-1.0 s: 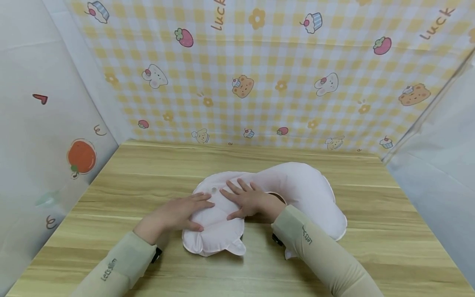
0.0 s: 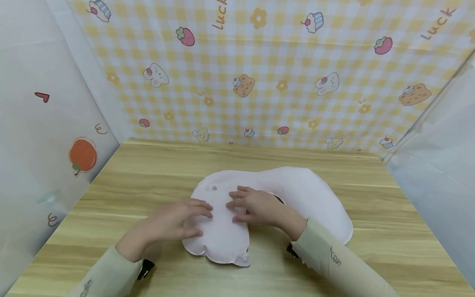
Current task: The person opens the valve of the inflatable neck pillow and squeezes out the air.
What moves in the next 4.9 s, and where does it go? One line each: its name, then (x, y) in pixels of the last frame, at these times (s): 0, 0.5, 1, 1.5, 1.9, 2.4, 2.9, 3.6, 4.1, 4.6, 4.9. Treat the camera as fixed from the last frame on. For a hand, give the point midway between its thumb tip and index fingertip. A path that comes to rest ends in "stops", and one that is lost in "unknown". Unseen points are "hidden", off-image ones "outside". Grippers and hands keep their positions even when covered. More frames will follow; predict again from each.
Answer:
left hand: (203, 228) (200, 235) (199, 236) (194, 234) (192, 232) (196, 219) (210, 208) (210, 213) (207, 213) (198, 214) (196, 214)
right hand: (227, 215) (226, 227) (225, 226) (227, 221) (230, 217) (229, 208) (223, 191) (222, 190) (223, 190) (224, 195) (227, 197)

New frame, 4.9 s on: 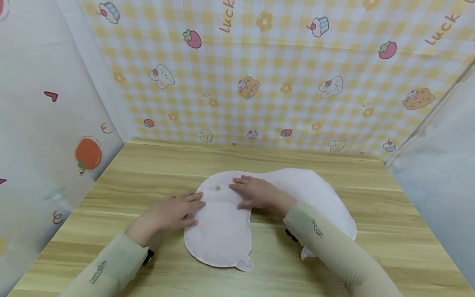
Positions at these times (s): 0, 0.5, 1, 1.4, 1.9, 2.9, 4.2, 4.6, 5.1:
left hand: (199, 214) (213, 222) (211, 219) (207, 216) (208, 213) (196, 218) (207, 249) (206, 242) (201, 232)
right hand: (230, 197) (233, 207) (232, 204) (231, 201) (230, 200) unknown

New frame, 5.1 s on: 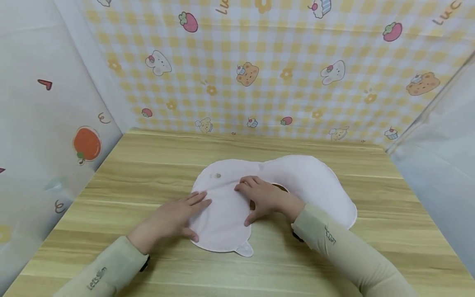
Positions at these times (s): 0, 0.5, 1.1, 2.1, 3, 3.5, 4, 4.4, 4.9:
left hand: (201, 221) (199, 221) (203, 211) (204, 204) (202, 202) (207, 213) (211, 234) (211, 233) (209, 230)
right hand: (237, 207) (238, 201) (235, 191) (227, 180) (225, 178) (235, 189) (236, 215) (235, 212) (232, 203)

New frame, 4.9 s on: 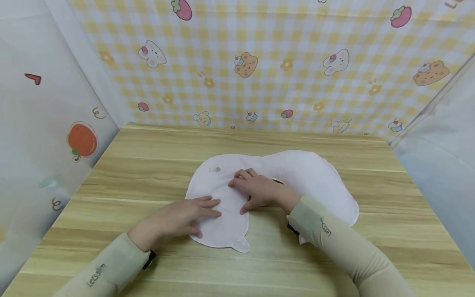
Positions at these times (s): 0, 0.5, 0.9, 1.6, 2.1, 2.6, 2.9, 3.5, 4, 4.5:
left hand: (207, 228) (206, 226) (206, 226) (204, 224) (204, 222) (206, 215) (205, 215) (207, 215) (207, 212) (210, 195)
right hand: (231, 200) (230, 202) (229, 226) (226, 223) (226, 211) (227, 201) (224, 195) (221, 185) (219, 181) (218, 180)

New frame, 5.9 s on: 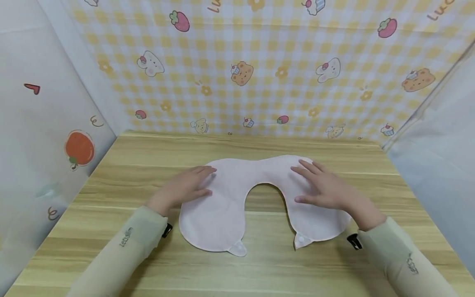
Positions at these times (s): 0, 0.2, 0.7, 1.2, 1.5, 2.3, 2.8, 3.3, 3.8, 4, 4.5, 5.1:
pink inflatable neck pillow: (263, 171) (264, 171) (263, 171) (262, 172) (261, 173) (260, 178) (260, 179) (260, 179) (260, 180) (260, 180) (260, 177) (262, 176)
right hand: (291, 184) (297, 193) (295, 204) (293, 208) (293, 210) (294, 210) (295, 210) (294, 209) (294, 208) (294, 207) (294, 207) (295, 188)

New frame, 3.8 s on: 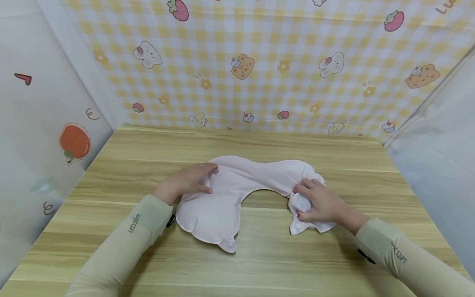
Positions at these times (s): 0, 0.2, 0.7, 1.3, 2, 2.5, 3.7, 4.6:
right hand: (294, 205) (294, 205) (294, 205) (295, 185) (284, 180) (281, 188) (284, 192) (286, 194)

